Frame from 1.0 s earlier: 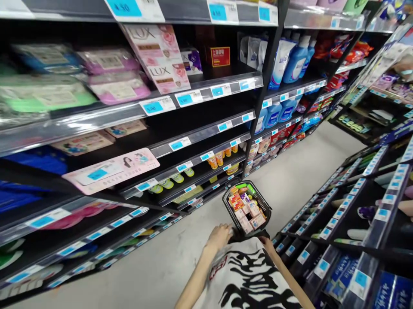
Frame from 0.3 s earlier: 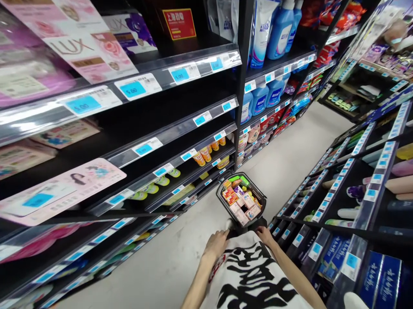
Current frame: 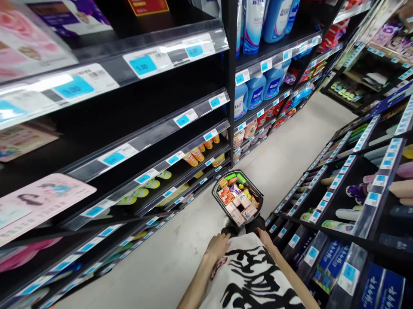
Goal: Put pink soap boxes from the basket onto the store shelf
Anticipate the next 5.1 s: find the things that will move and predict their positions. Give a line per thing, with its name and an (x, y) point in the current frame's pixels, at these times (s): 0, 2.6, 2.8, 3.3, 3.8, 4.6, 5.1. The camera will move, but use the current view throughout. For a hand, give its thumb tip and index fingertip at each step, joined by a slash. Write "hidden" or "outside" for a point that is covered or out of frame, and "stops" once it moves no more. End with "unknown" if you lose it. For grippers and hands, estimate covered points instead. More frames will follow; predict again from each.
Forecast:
pink soap box: hidden (206, 238) (197, 244) (191, 242) (187, 246) (184, 251) (185, 251)
left hand: (228, 244)/(230, 237) (199, 243)/(204, 220) (188, 243)/(195, 231) (188, 251)/(183, 229) (161, 270)/(175, 235) (148, 267)/(169, 241) (149, 262)/(172, 240)
right hand: (255, 235)/(254, 231) (206, 240)/(205, 232) (199, 247)/(199, 229) (201, 261)/(205, 224) (201, 258)/(202, 229) (200, 261)/(198, 235) (201, 260)/(199, 235)

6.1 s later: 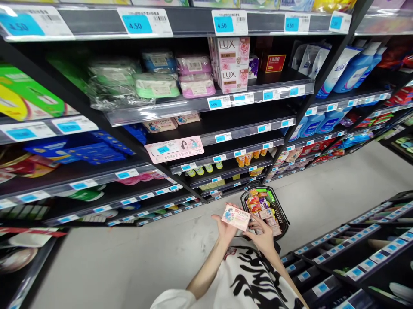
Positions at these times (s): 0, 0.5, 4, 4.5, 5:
pink soap box: (236, 217) (236, 218) (195, 123) (191, 122) (187, 122)
left hand: (219, 207)/(228, 200) (214, 208)/(223, 206) (191, 127)/(198, 116) unknown

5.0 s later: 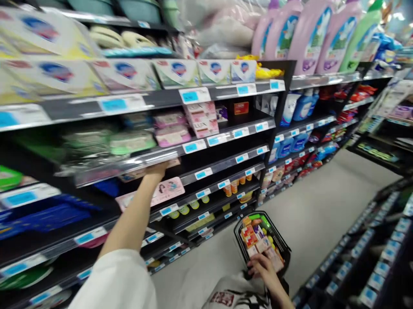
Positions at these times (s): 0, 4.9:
left hand: (166, 166)/(169, 157) (222, 241)/(225, 226)

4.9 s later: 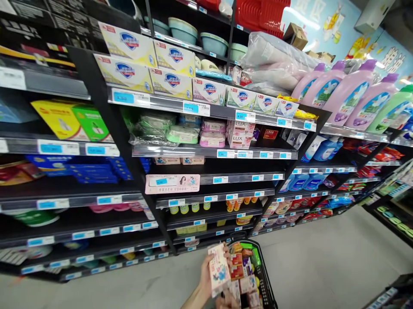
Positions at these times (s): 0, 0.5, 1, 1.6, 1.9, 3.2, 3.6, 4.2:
pink soap box: (219, 268) (222, 271) (232, 286) (239, 300) (240, 301) hidden hidden (230, 268)
left hand: (216, 255)/(222, 240) (220, 259)/(229, 247) (231, 283)/(234, 260) outside/(237, 303) outside/(248, 301) unknown

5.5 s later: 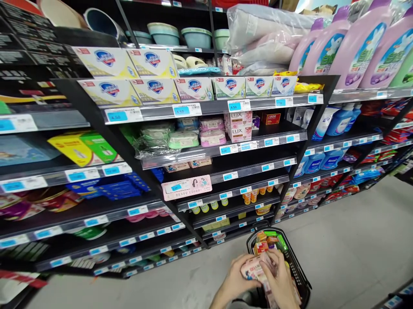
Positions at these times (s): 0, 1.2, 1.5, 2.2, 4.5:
pink soap box: (256, 268) (196, 171) (185, 167) (177, 169) (174, 169)
left hand: (261, 287)/(256, 259) (200, 179)/(202, 162) (187, 173)/(189, 159) (180, 174)/(182, 162) (255, 308)/(258, 298)
right hand: (263, 261)/(266, 250) (262, 279)/(260, 277) (267, 283)/(263, 280) (264, 288)/(261, 286) unknown

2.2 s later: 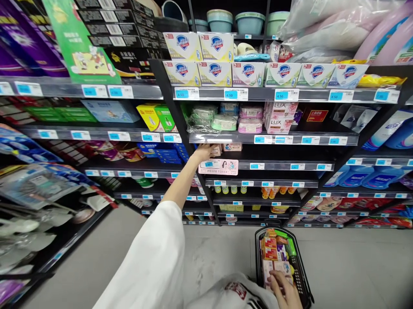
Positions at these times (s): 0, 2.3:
left hand: (214, 155)/(217, 144) (255, 291)/(259, 285)

